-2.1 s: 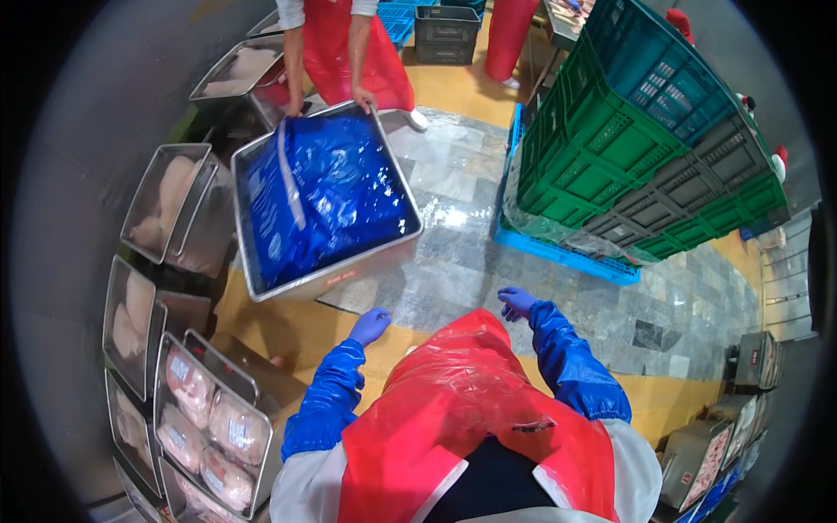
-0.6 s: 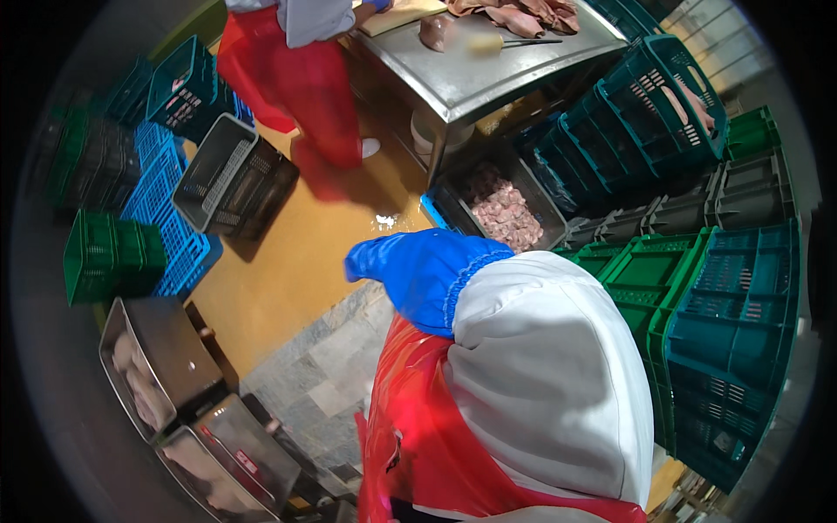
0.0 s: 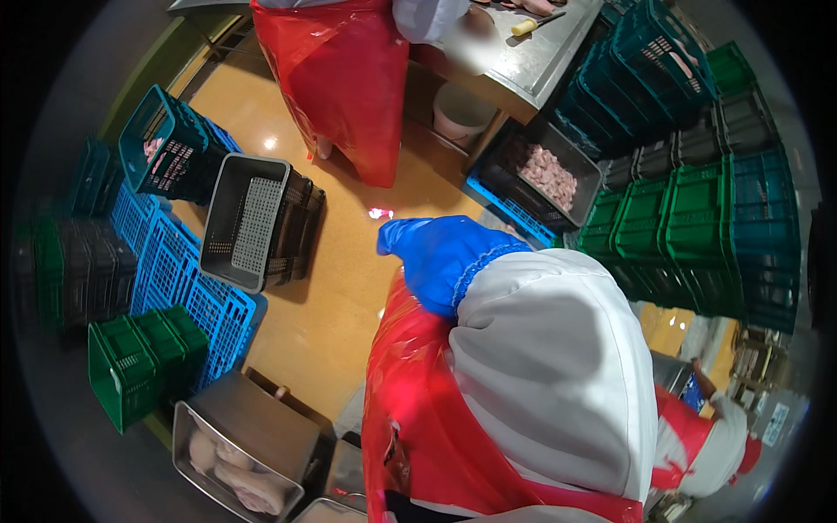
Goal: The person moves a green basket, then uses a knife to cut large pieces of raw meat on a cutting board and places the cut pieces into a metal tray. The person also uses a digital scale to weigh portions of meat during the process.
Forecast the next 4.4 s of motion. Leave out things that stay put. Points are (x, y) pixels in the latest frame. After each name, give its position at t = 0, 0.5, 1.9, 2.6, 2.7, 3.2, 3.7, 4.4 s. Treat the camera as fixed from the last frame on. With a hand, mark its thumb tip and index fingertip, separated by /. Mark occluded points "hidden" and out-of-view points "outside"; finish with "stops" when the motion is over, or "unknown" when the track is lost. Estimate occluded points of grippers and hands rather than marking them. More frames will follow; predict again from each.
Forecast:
green basket with plastic bag: (127, 370) (127, 370) (130, 308) (141, 250) (141, 256) (142, 258) (114, 271) (117, 273)
empty green basket: (166, 354) (166, 354) (166, 354) (179, 361) (182, 364) (190, 369) (193, 355) (133, 369)
left hand: (338, 426)/(344, 431) (281, 395)/(283, 391) (145, 385)/(148, 373) (152, 345)/(172, 338) (156, 350)/(169, 338) (161, 385)/(162, 381) (155, 378)/(159, 377) (64, 395)/(71, 383)
right hand: (365, 251)/(367, 248) (356, 260)/(362, 259) (129, 245)/(136, 248) (137, 234)/(144, 224) (134, 238)/(142, 232) (136, 262)/(133, 256) (130, 260)/(133, 251) (157, 257)/(161, 255)

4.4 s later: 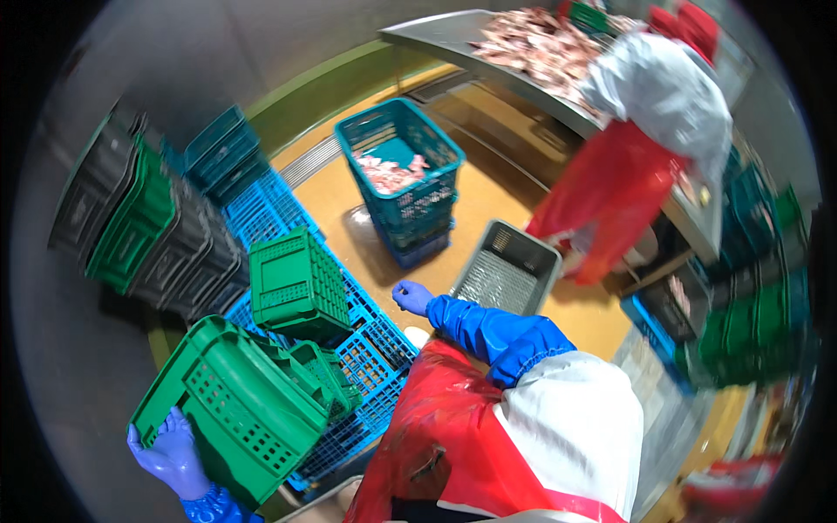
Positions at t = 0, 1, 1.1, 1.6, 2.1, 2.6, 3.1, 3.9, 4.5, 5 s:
empty green basket: (233, 408) (609, 349) (623, 361) (658, 428) (668, 463) (708, 443) (730, 437) (757, 425) (763, 415) (752, 424)
left hand: (135, 423)/(158, 407) (714, 326)/(707, 335) (724, 333)/(716, 338) (739, 381)/(743, 377) (756, 422)/(759, 426) (765, 417)/(765, 418) (756, 456)/(755, 451) unknown
right hand: (389, 294)/(391, 294) (636, 450)/(628, 444) (644, 462)/(638, 456) (659, 494)/(656, 489) (669, 500)/(666, 499) (713, 491)/(709, 490) (718, 489)/(712, 490) (749, 470)/(745, 471) (744, 472)/(740, 474) (742, 476)/(738, 478)

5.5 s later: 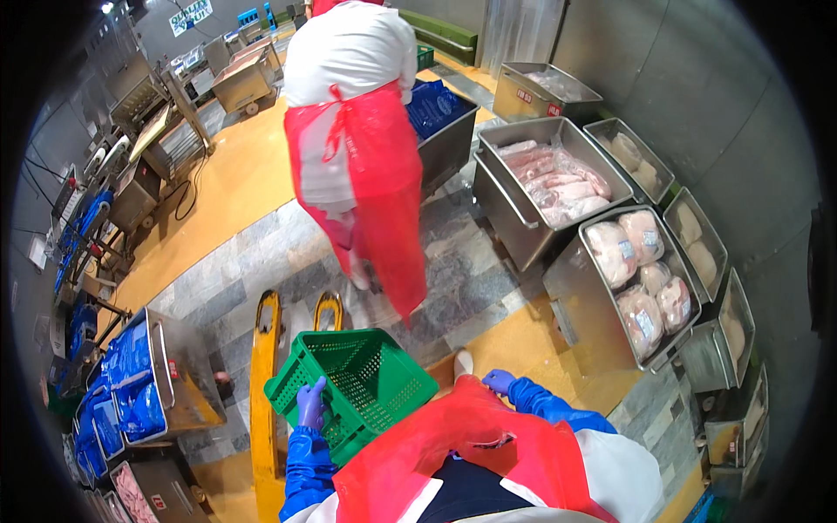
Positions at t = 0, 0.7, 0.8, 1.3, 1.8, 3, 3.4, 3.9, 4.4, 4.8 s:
empty green basket: (351, 388) (339, 291) (333, 283) (297, 228) (242, 231) (291, 102) (345, 71) (410, 57) (463, 48) (477, 46)
left hand: (324, 379)/(322, 384) (239, 344)/(254, 334) (246, 337)/(260, 328) (217, 276)/(232, 272) (177, 289)/(189, 291) (248, 104)/(255, 108) (316, 63)/(322, 67) (389, 47)/(391, 50) (447, 37)/(448, 41) (463, 36)/(462, 38)
right hand: (479, 380)/(483, 382) (412, 226)/(396, 245) (397, 210)/(386, 231) (360, 164)/(351, 181) (277, 173)/(272, 191) (332, 87)/(330, 95) (385, 69)/(382, 76) (441, 63)/(441, 69) (490, 53)/(491, 58) (501, 53)/(501, 57)

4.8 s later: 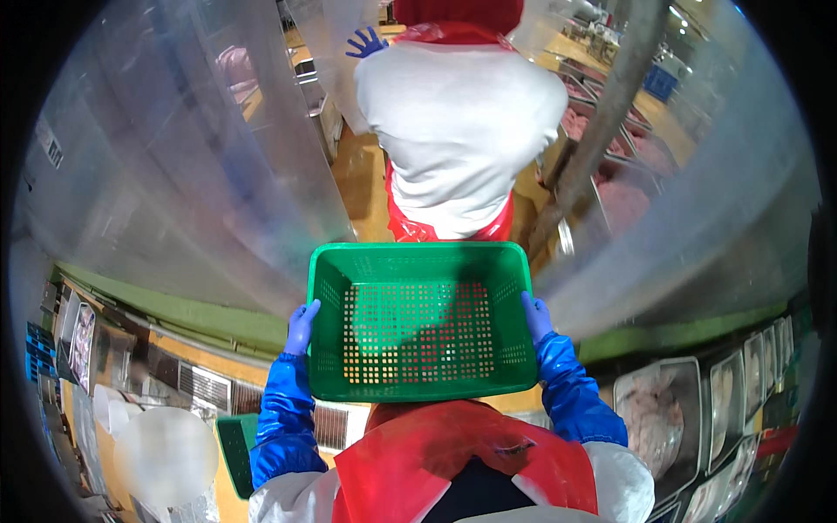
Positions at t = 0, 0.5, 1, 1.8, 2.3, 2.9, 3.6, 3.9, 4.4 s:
empty green basket: (421, 322) (423, 183) (440, 147) (433, 121) (363, 93) (224, 108) (159, 169) (162, 174) (155, 195)
clear plastic strip curtain: (562, 131) (562, 131) (447, 3) (481, 67) (378, 38) hidden hidden hidden hidden
left hand: (317, 298)/(321, 306) (376, 127)/(371, 123) (418, 23)/(408, 25) (468, 72)/(477, 53) (292, 113)/(287, 112) (204, 193)/(202, 201) (141, 187)/(143, 190) (155, 182)/(156, 181) (139, 213)/(142, 215)
right hand: (521, 291)/(520, 299) (514, 204)/(508, 205) (467, 114)/(474, 104) (446, 112)/(448, 98) (374, 52)/(368, 45) (225, 74)/(221, 68) (162, 166)/(158, 162) (159, 176)/(159, 171) (146, 199)/(151, 190)

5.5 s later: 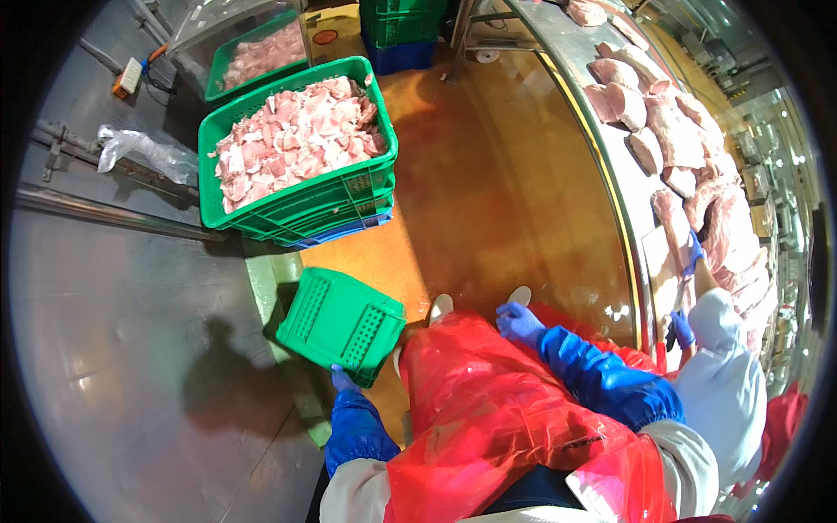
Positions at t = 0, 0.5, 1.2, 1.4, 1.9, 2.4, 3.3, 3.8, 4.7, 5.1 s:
empty green basket: (340, 326) (340, 320) (334, 271) (334, 271) (334, 271) (334, 271) hidden hidden hidden hidden
green basket of sliced meat: outside outside outside outside outside (426, 14) (487, 143) (491, 158) (482, 181) (493, 205)
stack of green meat baskets on a blue crate: (402, 31) (402, 31) (402, 31) (401, 26) (409, 32) (422, 85) hidden hidden (493, 131) (493, 131)
left hand: (329, 356)/(337, 351) (332, 336)/(320, 349) outside (288, 4)/outside outside outside outside (400, 59)/(398, 47) (461, 76)/(455, 99) (459, 108)/(464, 129)
right hand: (494, 318)/(494, 309) (473, 195)/(475, 192) outside/(415, 6) outside/(422, 2) outside (444, 44)/(442, 52) (525, 218)/(524, 217) (543, 228)/(538, 231) (502, 265)/(496, 264) (526, 286)/(519, 287)

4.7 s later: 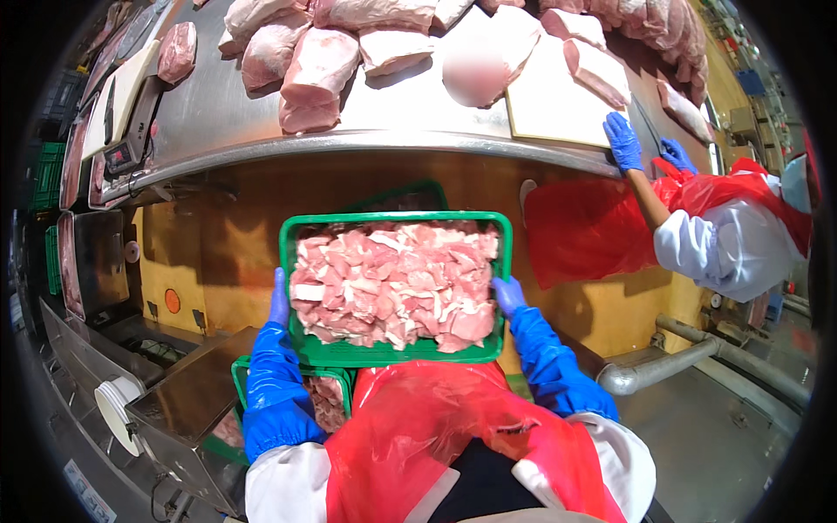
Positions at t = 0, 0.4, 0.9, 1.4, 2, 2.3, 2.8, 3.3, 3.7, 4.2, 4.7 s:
green basket of sliced meat: (395, 288) (421, 292) (434, 286) (439, 290) (432, 295) (413, 300) (394, 339) (363, 398) (359, 412) stops
left hand: (280, 276)/(304, 277) (314, 288)/(337, 281) (325, 311)/(337, 301) (331, 315)/(343, 308) (352, 322)/(371, 314) (353, 323)/(369, 315) (317, 343)/(331, 332) (328, 457)/(325, 440) (356, 486)/(343, 470) (374, 498)/(357, 484) (379, 482)/(361, 477)
right hand: (487, 284)/(485, 287) (518, 264)/(516, 268) (513, 243)/(515, 244) (517, 243)/(518, 245) (530, 247)/(528, 247) (540, 245)/(541, 248) (546, 230)/(542, 241) (420, 229)/(428, 239) (325, 239)/(330, 239) (299, 258)/(305, 253) (321, 258)/(323, 252)

